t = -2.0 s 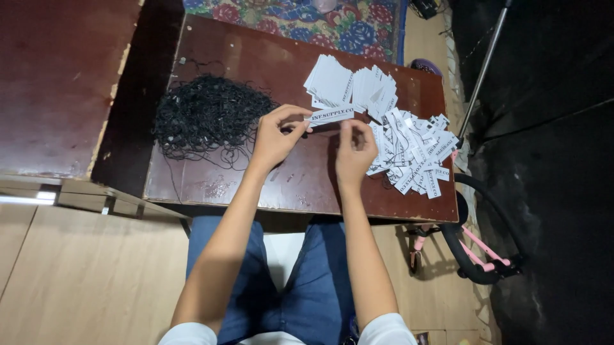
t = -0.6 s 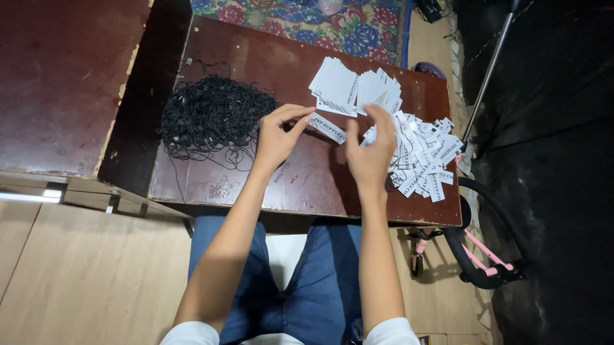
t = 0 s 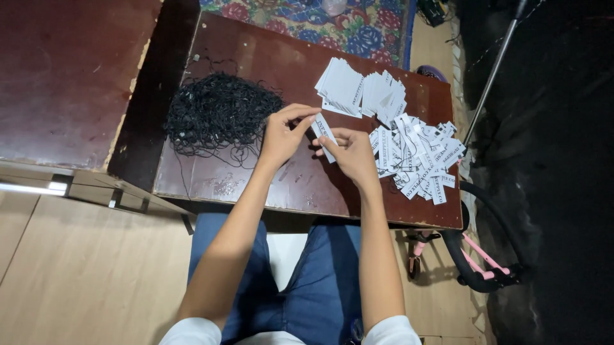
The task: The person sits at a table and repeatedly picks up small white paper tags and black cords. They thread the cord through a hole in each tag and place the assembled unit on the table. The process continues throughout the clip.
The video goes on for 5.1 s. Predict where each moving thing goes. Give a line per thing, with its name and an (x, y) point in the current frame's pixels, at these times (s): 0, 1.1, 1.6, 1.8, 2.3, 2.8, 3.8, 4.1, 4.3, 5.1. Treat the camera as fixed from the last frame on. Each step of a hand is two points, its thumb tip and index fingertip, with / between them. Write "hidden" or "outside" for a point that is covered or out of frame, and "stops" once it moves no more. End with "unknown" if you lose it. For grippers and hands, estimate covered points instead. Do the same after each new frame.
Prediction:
white paper tag: (325, 137) (386, 128) (417, 146) (410, 143) (410, 143) (410, 143) (410, 143) hidden hidden hidden
thin black cord: hidden hidden hidden hidden hidden (300, 115) (313, 104) (325, 103) (328, 111) (327, 133)
left hand: (311, 118)/(318, 109) (309, 116)/(313, 106) (276, 108)/(275, 97) (293, 116)/(290, 106) (292, 118)/(289, 113) (290, 114)/(288, 110) (292, 112)/(292, 108) (291, 111)/(290, 107) (288, 107)/(288, 103) (312, 118)/(313, 113)
right hand: (321, 137)/(318, 134) (398, 145)/(402, 141) (420, 156)/(428, 151) (422, 151)/(429, 145) (301, 121)/(301, 109) (306, 115)/(308, 113) (355, 98)/(347, 99) (388, 98)/(378, 101) (382, 106)/(376, 111) (343, 138)/(347, 124)

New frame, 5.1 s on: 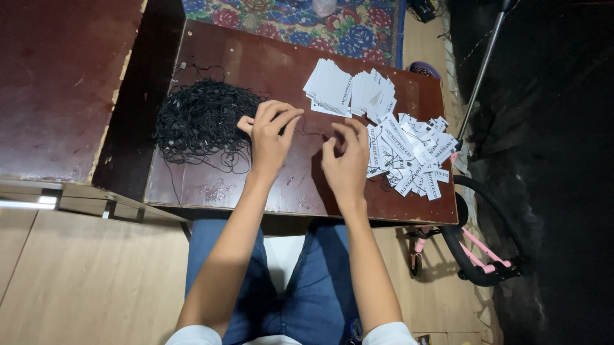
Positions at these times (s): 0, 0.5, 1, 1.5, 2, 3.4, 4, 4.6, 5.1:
thin black cord: (316, 133) (308, 123) (321, 135) (324, 137) (325, 136) (326, 130) stops
left hand: (300, 118)/(300, 114) (306, 123)/(305, 116) (325, 119)/(333, 109) (333, 113)/(330, 117) (335, 112)/(335, 114) (318, 128)/(318, 116) (320, 133)/(322, 120) (315, 127)/(315, 121) (317, 127)/(317, 123)
right hand: (331, 137)/(334, 124) (312, 129)/(311, 127) (320, 134)/(321, 136) (323, 135)/(323, 135) (325, 134)/(326, 134) (327, 133)/(326, 129) (329, 132)/(322, 126) (326, 130)/(322, 128) (325, 131)/(329, 122)

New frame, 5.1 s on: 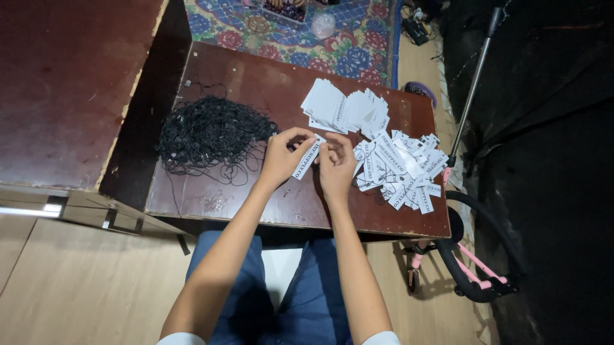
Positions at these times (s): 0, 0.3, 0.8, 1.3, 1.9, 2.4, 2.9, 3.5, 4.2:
white paper tag: (308, 158) (304, 163) (304, 164) (303, 157) (304, 157) (305, 148) (307, 143) (303, 141) (380, 142)
thin black cord: (323, 140) (318, 140) (323, 142) (327, 149) (345, 147) (335, 153) hidden hidden hidden
left hand: (314, 140)/(314, 137) (315, 142)/(314, 140) (317, 146)/(318, 141) (312, 141)/(312, 129) (313, 141)/(312, 134) (305, 133)/(303, 126) (295, 126)/(293, 120) (294, 125)/(292, 119) (300, 129)/(303, 128)
right hand: (322, 144)/(326, 136) (319, 144)/(319, 138) (321, 145)/(321, 144) (354, 144)/(349, 143) (400, 144)/(395, 144) (368, 169)/(367, 170) (315, 170)/(322, 159) (316, 166)/(315, 166) (393, 161)/(396, 163)

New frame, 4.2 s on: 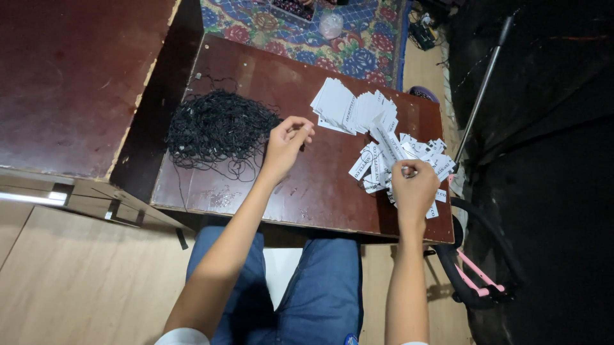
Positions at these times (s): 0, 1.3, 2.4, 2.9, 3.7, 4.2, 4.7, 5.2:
thin black cord: hidden (278, 115) (296, 109) (309, 106) (317, 112) (319, 116) (301, 121) (308, 118)
left hand: (309, 128)/(311, 127) (271, 119)/(280, 131) (288, 117)/(288, 115) (290, 118)/(290, 116) (297, 121)/(295, 117) stops
right hand: (400, 164)/(403, 166) (278, 110)/(285, 107) (308, 101)/(302, 102) (342, 86)/(334, 87) (369, 79)/(363, 90) (368, 80)/(363, 89) (304, 123)/(303, 121) (318, 115)/(318, 115)

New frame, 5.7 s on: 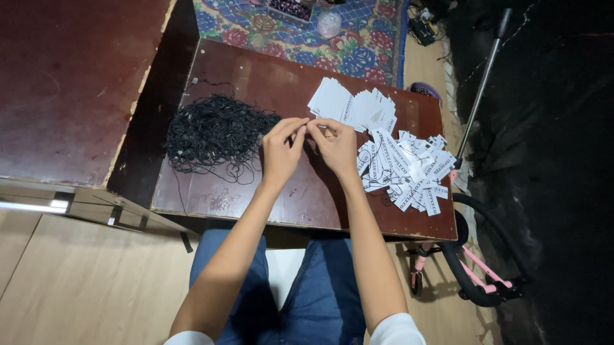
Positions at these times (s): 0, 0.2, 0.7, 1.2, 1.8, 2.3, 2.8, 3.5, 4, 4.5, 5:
white paper tag: hidden hidden hidden hidden (326, 105) (313, 108) (313, 112) (317, 115) (314, 116) (322, 113) (310, 118)
thin black cord: (309, 121) (310, 125) (323, 142) (318, 140) (319, 137) (308, 135) (316, 142) (317, 142) (317, 140) (322, 138) (304, 130)
left hand: (305, 128)/(306, 118) (297, 126)/(300, 120) (296, 128)/(301, 123) (307, 138)/(311, 134) (317, 135)/(315, 132) (306, 129)/(309, 127) (308, 133)/(309, 122) (312, 137)/(312, 131) (313, 135)/(311, 128) (318, 142)/(320, 136) (293, 122)/(295, 117)
right hand: (311, 126)/(310, 125) (327, 124)/(322, 121) (371, 124)/(366, 120) (343, 123)/(348, 116) (335, 128)/(337, 122) (323, 151)/(325, 123) (323, 140)/(324, 131) (321, 144)/(319, 136) stops

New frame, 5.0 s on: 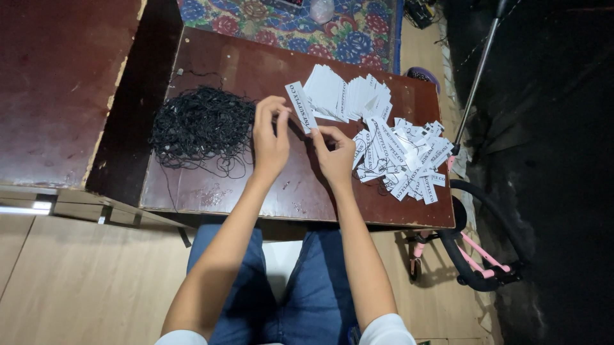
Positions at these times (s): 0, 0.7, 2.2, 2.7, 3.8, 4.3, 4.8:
white paper tag: (301, 107) (289, 117) (325, 127) (324, 121) (400, 139) hidden hidden
thin black cord: (296, 121) (272, 108) hidden hidden hidden hidden hidden
left hand: (283, 112)/(285, 107) (230, 74)/(235, 71) (303, 135)/(307, 123) (299, 128)/(299, 124) (269, 111)/(264, 96) (276, 117)/(275, 116) (278, 115)/(277, 105)
right hand: (314, 131)/(312, 129) (305, 137)/(305, 136) (350, 123)/(358, 118) (323, 128)/(325, 122) (397, 152)/(406, 151) (389, 141)/(396, 131) (287, 117)/(288, 113)

